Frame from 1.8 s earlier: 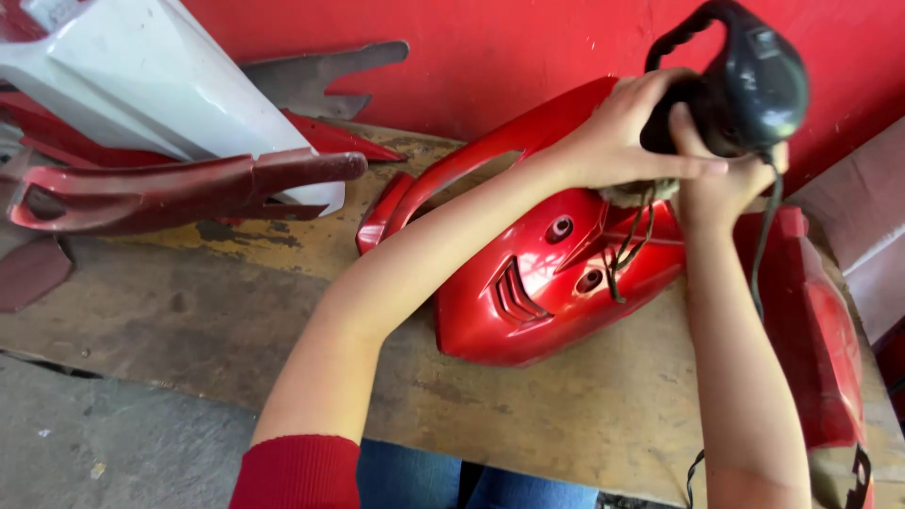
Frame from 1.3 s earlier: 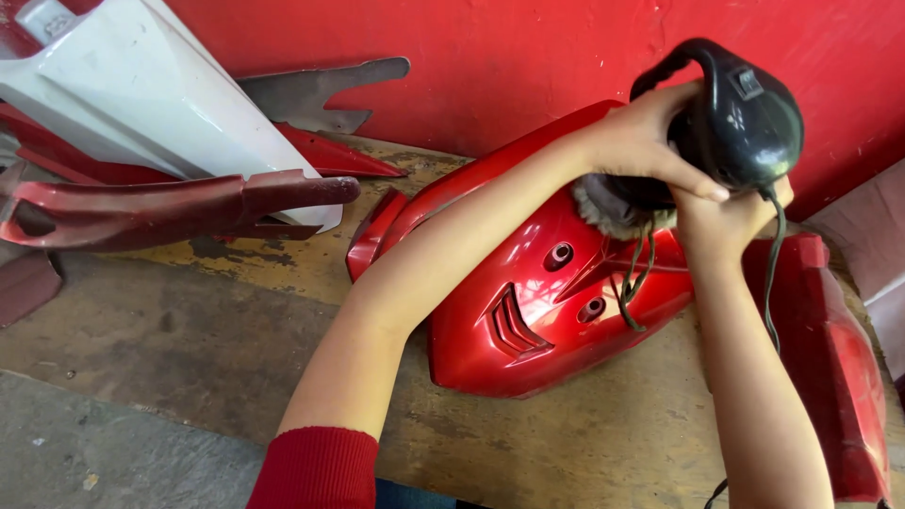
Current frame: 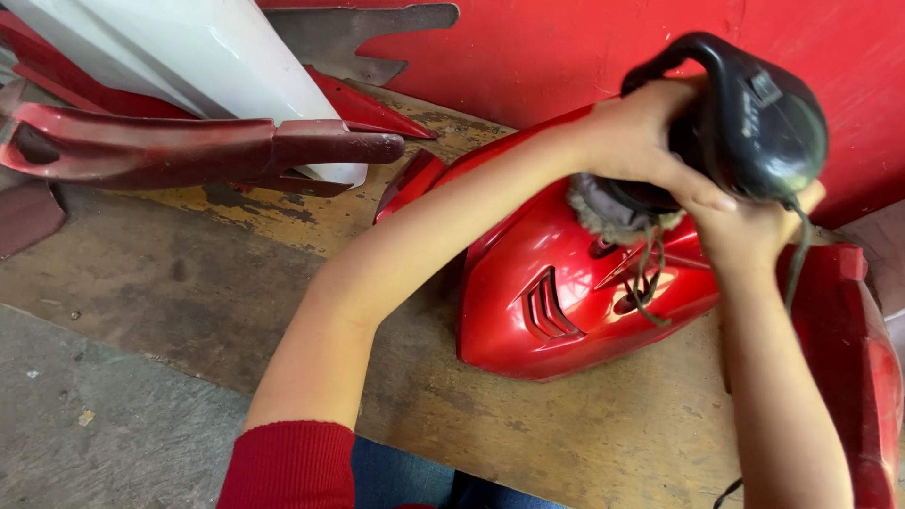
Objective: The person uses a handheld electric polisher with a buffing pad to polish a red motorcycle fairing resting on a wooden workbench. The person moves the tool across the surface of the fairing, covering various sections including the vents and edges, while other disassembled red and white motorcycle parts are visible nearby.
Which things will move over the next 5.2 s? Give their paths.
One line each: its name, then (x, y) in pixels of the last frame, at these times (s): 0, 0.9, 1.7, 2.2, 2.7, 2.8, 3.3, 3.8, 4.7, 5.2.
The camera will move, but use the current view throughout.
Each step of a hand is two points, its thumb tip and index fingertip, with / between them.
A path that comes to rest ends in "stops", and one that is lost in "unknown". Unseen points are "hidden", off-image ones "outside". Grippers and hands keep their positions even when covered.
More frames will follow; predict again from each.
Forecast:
black electric polisher with buffing pad: (714, 144) (654, 184) (603, 191) (570, 236) (520, 279) (533, 289) (556, 315) (561, 337) (636, 342) (686, 304)
left hand: (715, 200)/(743, 103) (650, 250)/(670, 147) (607, 265)/(621, 163) (572, 306)/(586, 212) (529, 335)/(533, 223) (536, 344)/(539, 243) (552, 374)/(557, 290) (565, 402)/(583, 325) (627, 402)/(665, 316) (676, 363)/(711, 284)
right hand: (676, 171)/(752, 136) (690, 202)/(672, 158) (628, 216)/(634, 171) (542, 266)/(570, 217) (504, 291)/(534, 240) (515, 297)/(542, 250) (546, 300)/(575, 271) (538, 300)/(531, 277) (606, 314)/(611, 304) (642, 301)/(679, 262)

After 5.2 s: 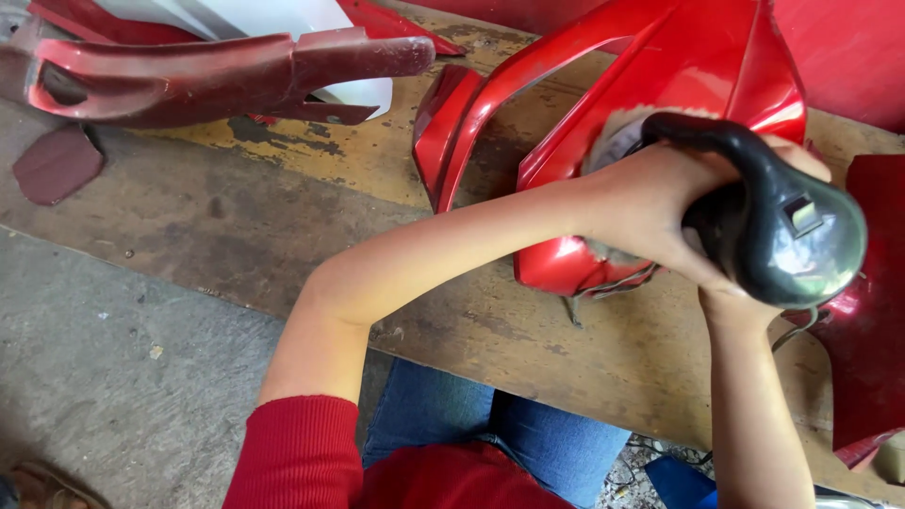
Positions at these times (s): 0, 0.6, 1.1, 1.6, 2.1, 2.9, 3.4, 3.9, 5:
black electric polisher with buffing pad: (738, 219) (788, 147) (790, 113) (794, 109) (822, 109) (860, 120) outside outside (868, 238)
left hand: (720, 286)/(771, 193) (753, 216)/(776, 155) (765, 192)/(791, 130) (772, 182)/(802, 126) (803, 178)/(838, 126) (831, 180)/(866, 134) (863, 168)/(901, 117) (885, 158)/outside (844, 286)/outside
right hand: (683, 219)/(732, 170) (730, 174)/(806, 122) (734, 149)/(814, 101) (732, 149)/(813, 111) (756, 150)/(866, 130) (786, 140)/(850, 100) (844, 116)/outside (867, 111)/outside (795, 256)/(854, 234)

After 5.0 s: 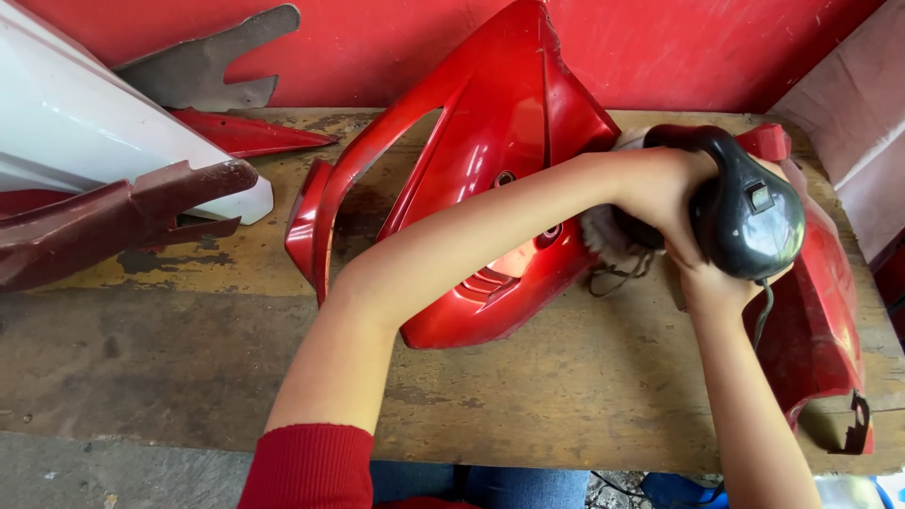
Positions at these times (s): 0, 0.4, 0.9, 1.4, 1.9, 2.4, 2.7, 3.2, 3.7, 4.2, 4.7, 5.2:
black electric polisher with buffing pad: (710, 209) (633, 205) (601, 204) (592, 247) (535, 299) (484, 323) (445, 355) (428, 373) (468, 366) (516, 363) (511, 367) (484, 316)
left hand: (688, 267)/(735, 211) (600, 264)/(642, 186) (585, 260)/(612, 182) (577, 308)/(622, 220) (551, 345)/(571, 267) (501, 396)/(505, 315) (467, 420)/(448, 346) (446, 430)/(420, 373) (472, 432)/(459, 380) (506, 433)/(507, 386) (492, 436)/(488, 391) (464, 398)/(451, 324)
right hand: (668, 238)/(711, 203) (590, 224)/(634, 175) (581, 225)/(620, 180) (561, 261)/(598, 217) (486, 317)/(503, 266) (461, 335)/(495, 297) (454, 341)/(463, 317) (440, 364)/(460, 333) (504, 346)/(507, 320) (554, 334)/(564, 316) (568, 327)/(586, 311) (523, 288)/(532, 264)

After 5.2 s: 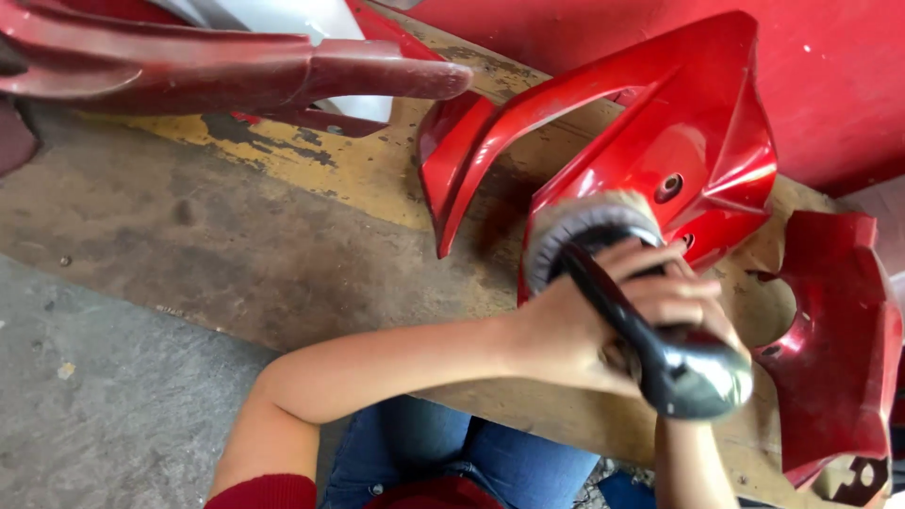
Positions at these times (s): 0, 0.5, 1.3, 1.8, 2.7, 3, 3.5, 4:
black electric polisher with buffing pad: (651, 325) (649, 250) (694, 232) (713, 215) (767, 187) (789, 150) (794, 106) (796, 96)
left hand: (652, 400)/(706, 329) (663, 323)/(702, 223) (707, 288)/(769, 191) (728, 275)/(782, 185) (751, 239)/(769, 167) (783, 218)/(802, 140) (770, 184)/(786, 96) (777, 172)/(803, 83)
right hand: (663, 309)/(678, 290) (635, 261)/(678, 219) (661, 246)/(699, 212) (674, 242)/(713, 205) (735, 191)/(780, 163) (735, 177)/(780, 150) (735, 137)/(794, 103) (760, 122)/(815, 95)

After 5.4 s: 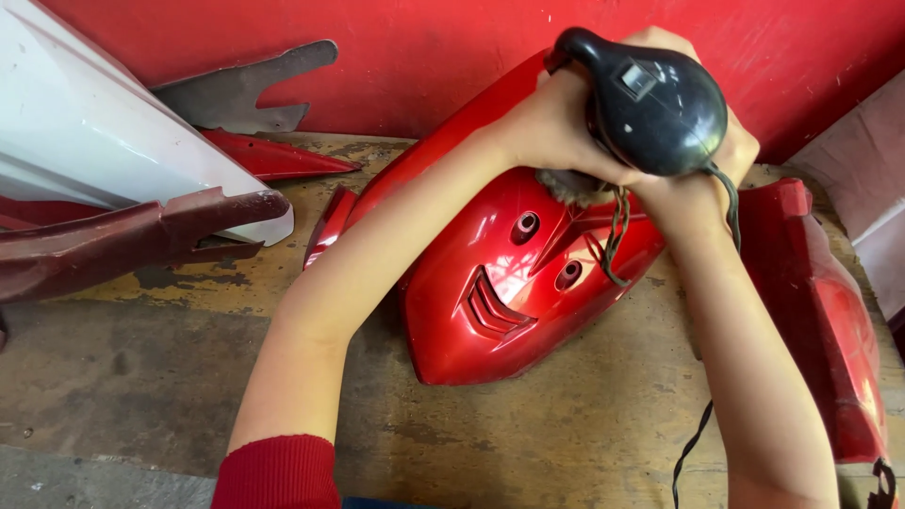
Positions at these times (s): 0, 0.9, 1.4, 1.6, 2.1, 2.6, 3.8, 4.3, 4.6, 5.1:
black electric polisher with buffing pad: (636, 116) (641, 186) (648, 218) (607, 209) (575, 222) (554, 235) (465, 256) (467, 285) (464, 267) (468, 278)
left hand: (638, 179)/(650, 114) (636, 238)/(656, 173) (632, 286)/(660, 212) (601, 284)/(630, 212) (565, 295)/(594, 207) (532, 306)/(556, 221) (470, 318)/(478, 237) (457, 346)/(454, 257) (463, 334)/(457, 245) (472, 349)/(468, 264)
right hand: (620, 127)/(656, 98) (594, 171)/(632, 121) (606, 220)/(650, 192) (587, 230)/(627, 199) (548, 240)/(570, 182) (536, 253)/(553, 207) (438, 279)/(457, 228) (453, 287)/(474, 244) (471, 264)/(490, 235) (473, 281)/(491, 250)

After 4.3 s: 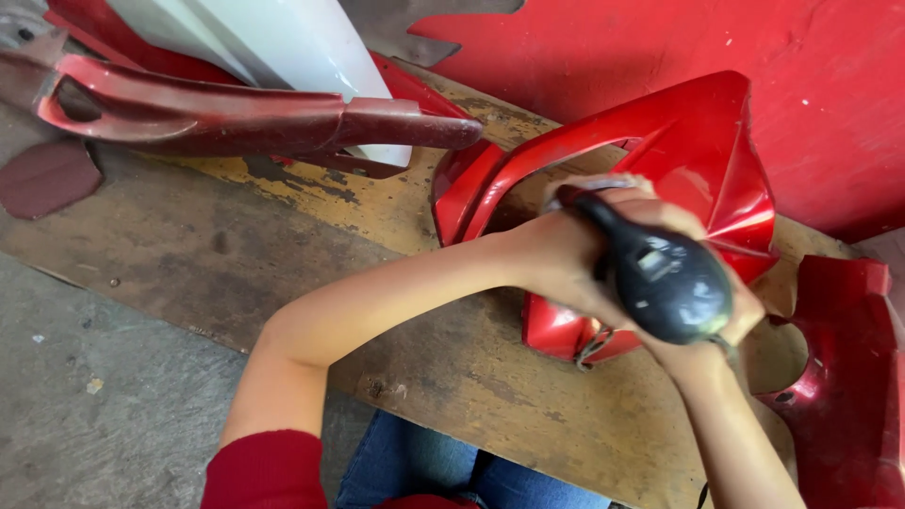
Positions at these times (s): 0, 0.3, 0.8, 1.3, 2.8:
black electric polisher with buffing pad: (651, 269) (654, 252) (651, 263) (654, 288) (650, 348)
left hand: (631, 322)/(665, 238) (648, 311)/(708, 226) (650, 328)/(707, 247) (646, 356)/(707, 276) (646, 421)/(708, 358)
right hand: (618, 268)/(658, 235) (634, 253)/(669, 231) (629, 269)/(663, 246) (624, 298)/(640, 272) (626, 323)/(630, 317)

